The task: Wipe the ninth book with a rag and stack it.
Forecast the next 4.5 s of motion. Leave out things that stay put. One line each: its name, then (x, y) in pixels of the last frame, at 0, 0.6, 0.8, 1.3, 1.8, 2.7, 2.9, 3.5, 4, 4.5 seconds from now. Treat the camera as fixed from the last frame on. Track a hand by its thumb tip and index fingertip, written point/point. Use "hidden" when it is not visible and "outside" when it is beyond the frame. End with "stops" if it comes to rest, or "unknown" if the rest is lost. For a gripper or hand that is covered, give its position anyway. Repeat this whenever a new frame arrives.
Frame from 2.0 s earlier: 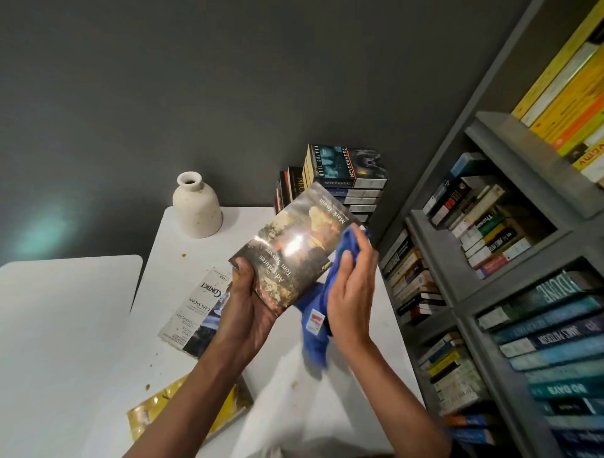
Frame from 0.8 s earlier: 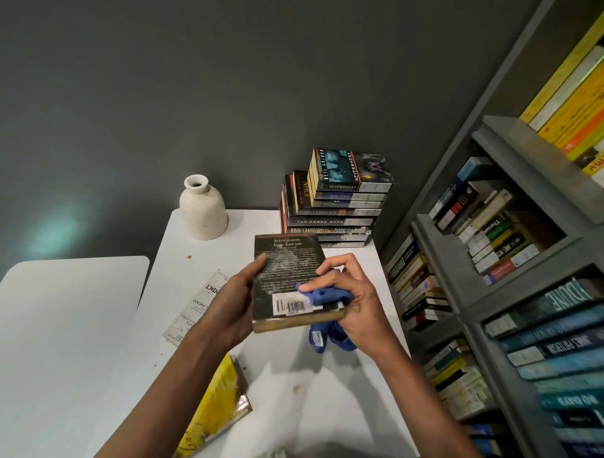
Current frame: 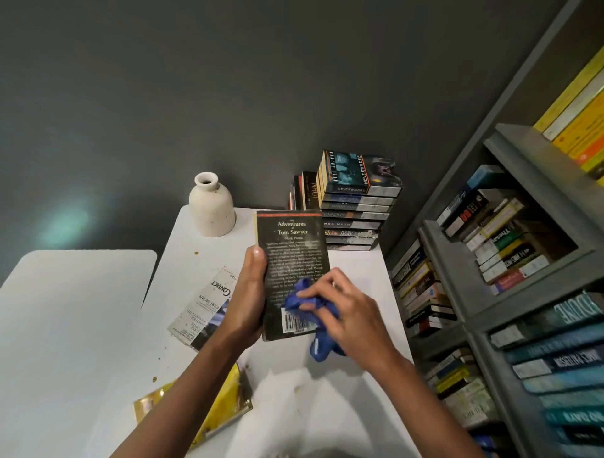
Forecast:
Tom Sawyer paperback: (293, 274) (304, 297) (295, 296) (303, 299) (289, 292) (299, 308) (306, 314) (300, 316) (295, 309) (289, 305)
blue rag: (315, 319) (343, 311) (299, 311) (318, 309) (302, 326) (317, 285) (352, 328) (323, 266) (319, 280) (314, 303)
left hand: (261, 245)/(287, 255) (270, 266)/(291, 274) (264, 265)/(283, 272) (276, 269)/(305, 280) (265, 264)/(291, 273) (279, 270)/(296, 272) (286, 276)/(299, 284) (285, 275)/(300, 278) (274, 273)/(293, 272) (263, 277)/(285, 278)
right hand: (306, 301)/(301, 294) (315, 269)/(312, 259) (292, 310)/(283, 297) (289, 289)/(282, 282) (260, 345)/(252, 333) (303, 282)/(302, 270) (320, 252)/(322, 249) (294, 245)/(298, 243) (278, 262)/(279, 259) (262, 295)/(261, 288)

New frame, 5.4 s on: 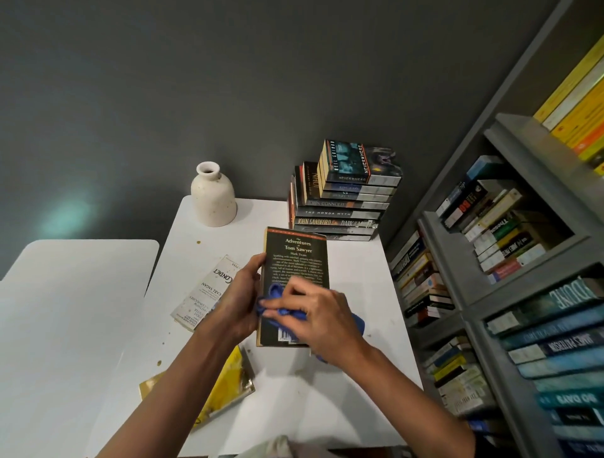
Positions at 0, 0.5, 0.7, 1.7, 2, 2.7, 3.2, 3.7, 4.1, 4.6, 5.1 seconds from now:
Tom Sawyer paperback: (294, 283) (304, 283) (299, 279) (290, 271) (301, 281) (335, 254) (309, 251) (330, 243) (347, 225) (371, 148) (367, 152)
blue rag: (307, 316) (338, 267) (336, 264) (303, 340) (333, 322) (337, 327) (355, 314) (372, 297) (398, 302) (412, 208) (425, 215)
left hand: (271, 254)/(300, 270) (278, 250)/(292, 252) (275, 246)/(290, 248) (265, 242)/(278, 247) (283, 249)/(300, 250) (313, 274)/(321, 255) (275, 246)/(283, 247) (299, 244)/(302, 245) (313, 223)/(317, 220) (345, 144)/(339, 142) (349, 171)/(333, 144)
right hand: (264, 307)/(260, 296) (304, 223)/(306, 214) (294, 235)/(296, 226) (282, 315)/(278, 299) (293, 246)/(292, 236) (368, 231)/(328, 265) (333, 272)/(346, 265) (360, 263)/(370, 250) (399, 234)/(394, 242) (418, 158)/(411, 167) (397, 179)/(407, 167)

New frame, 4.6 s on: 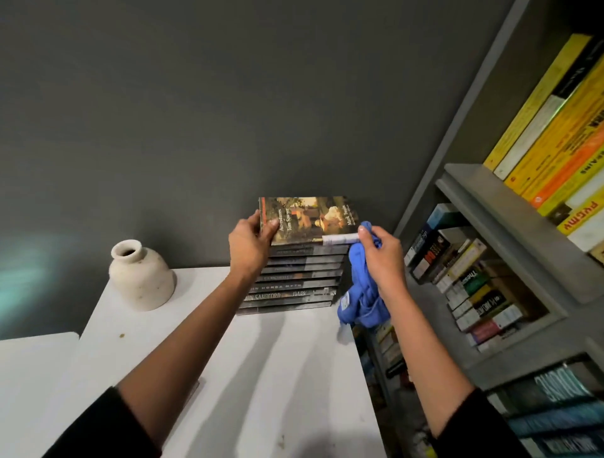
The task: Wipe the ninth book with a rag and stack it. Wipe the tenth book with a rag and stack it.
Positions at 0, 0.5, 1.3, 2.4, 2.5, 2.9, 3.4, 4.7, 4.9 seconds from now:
blue rag: (362, 285) (380, 288) (369, 289) outside outside outside outside outside outside
left hand: (276, 218)/(272, 213) (286, 246)/(267, 214) (276, 255)/(260, 204) outside outside outside (60, 439)/(83, 433) (117, 426)/(135, 412) (111, 430)/(132, 408)
right hand: (362, 226)/(357, 235) (344, 248)/(356, 230) (344, 246)/(357, 235) outside outside outside (202, 420)/(228, 416) (194, 420)/(207, 413) (239, 404)/(253, 396)

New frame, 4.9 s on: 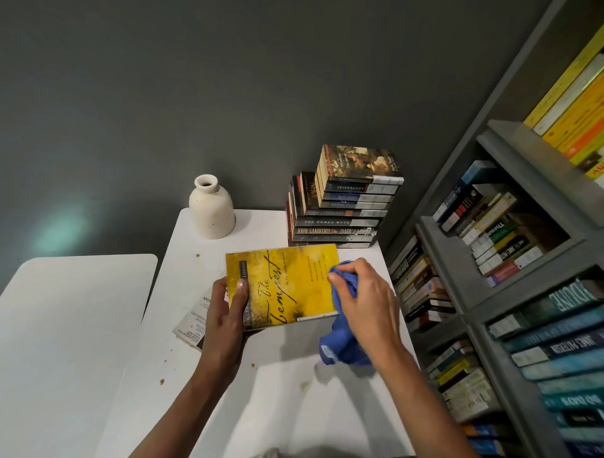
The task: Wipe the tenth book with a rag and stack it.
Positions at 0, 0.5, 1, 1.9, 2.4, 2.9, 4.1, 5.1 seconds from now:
yellow Tempest paperback: (284, 286) (293, 288) (295, 282) (301, 280) (310, 277) (297, 278) (276, 276) (268, 279)
blue rag: (343, 326) (368, 307) (353, 310) (359, 304) (343, 303) (332, 309) (345, 307) (332, 278)
left hand: (243, 281)/(250, 274) (253, 280)/(262, 275) (254, 274)/(262, 271) (260, 263)/(274, 269) (251, 264)/(272, 256) (223, 261)/(264, 266) (227, 264)/(248, 263) (238, 281)/(253, 286)
right hand: (331, 273)/(338, 272) (307, 265)/(307, 261) (326, 247)/(328, 243) (270, 261)/(279, 260) (246, 256)/(253, 255) (237, 279)/(245, 280) (339, 255)/(319, 242) (297, 284)/(302, 257)

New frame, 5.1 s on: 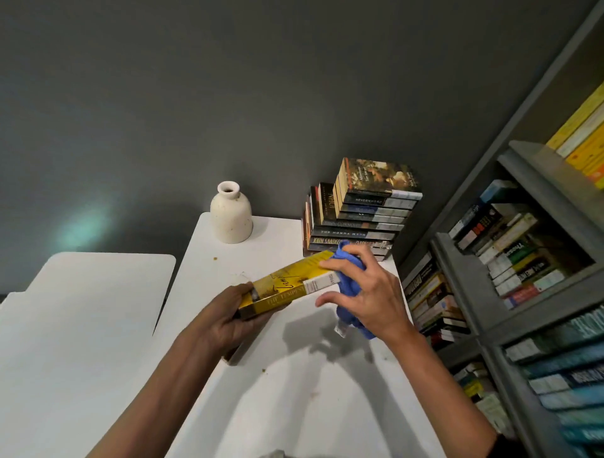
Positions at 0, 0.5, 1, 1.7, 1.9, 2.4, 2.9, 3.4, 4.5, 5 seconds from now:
yellow Tempest paperback: (289, 284) (312, 279) (310, 295) (289, 290) (293, 288) (292, 277) (287, 282) (293, 285) (306, 283) (311, 274)
blue rag: (351, 288) (380, 317) (361, 325) (381, 311) (362, 326) (339, 345) (347, 330) (330, 322) (313, 361) (389, 344)
left hand: (257, 285)/(272, 291) (274, 272)/(282, 258) (286, 272)/(288, 281) (236, 250)/(257, 258) (232, 244)/(255, 253) (241, 245)/(249, 267) (235, 250)/(252, 273) (251, 252)/(260, 272) (245, 259)/(270, 264) (285, 263)/(281, 258)
right hand: (316, 291)/(321, 265) (344, 279)/(345, 264) (329, 249)/(327, 238) (375, 254)/(373, 247) (345, 275)/(350, 254) (325, 288)/(331, 272) (333, 259)/(335, 260) (296, 261)/(302, 261) (285, 304)/(294, 304) (386, 253)/(372, 286)

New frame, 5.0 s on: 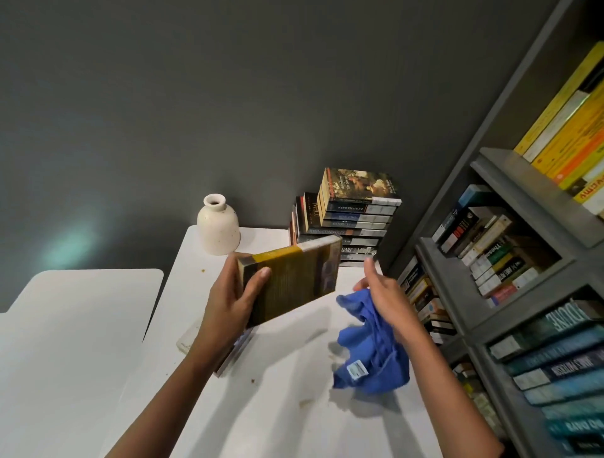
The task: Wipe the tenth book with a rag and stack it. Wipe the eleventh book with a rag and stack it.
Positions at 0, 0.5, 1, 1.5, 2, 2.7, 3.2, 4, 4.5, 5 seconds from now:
yellow Tempest paperback: (291, 279) (328, 276) (348, 222) (370, 170) (367, 176) (361, 178) stops
Contact paperback: (217, 342) (217, 342) (217, 342) (217, 342) (217, 342) (217, 342) (224, 306) (242, 276) (257, 276) (256, 267)
blue rag: (372, 346) (379, 340) (390, 301) (411, 232) (410, 234) (312, 321) (290, 341) (327, 306) (329, 311) (286, 318)
left hand: (266, 269)/(262, 265) (309, 286)/(315, 264) (312, 243)/(300, 219) (343, 184)/(333, 165) (335, 199)/(333, 179) (195, 327)/(177, 321) (213, 344)/(210, 350) (236, 302)/(227, 287) (254, 293)/(245, 279) (241, 279)/(244, 268)
right hand: (366, 256)/(355, 290) (357, 270)/(347, 286) (372, 241)/(369, 242) (387, 195)/(396, 193) (384, 202)/(397, 192) (277, 303)/(286, 286) (264, 310)/(267, 305) (312, 273)/(320, 263) (281, 275)/(287, 271) (278, 284)/(274, 270)

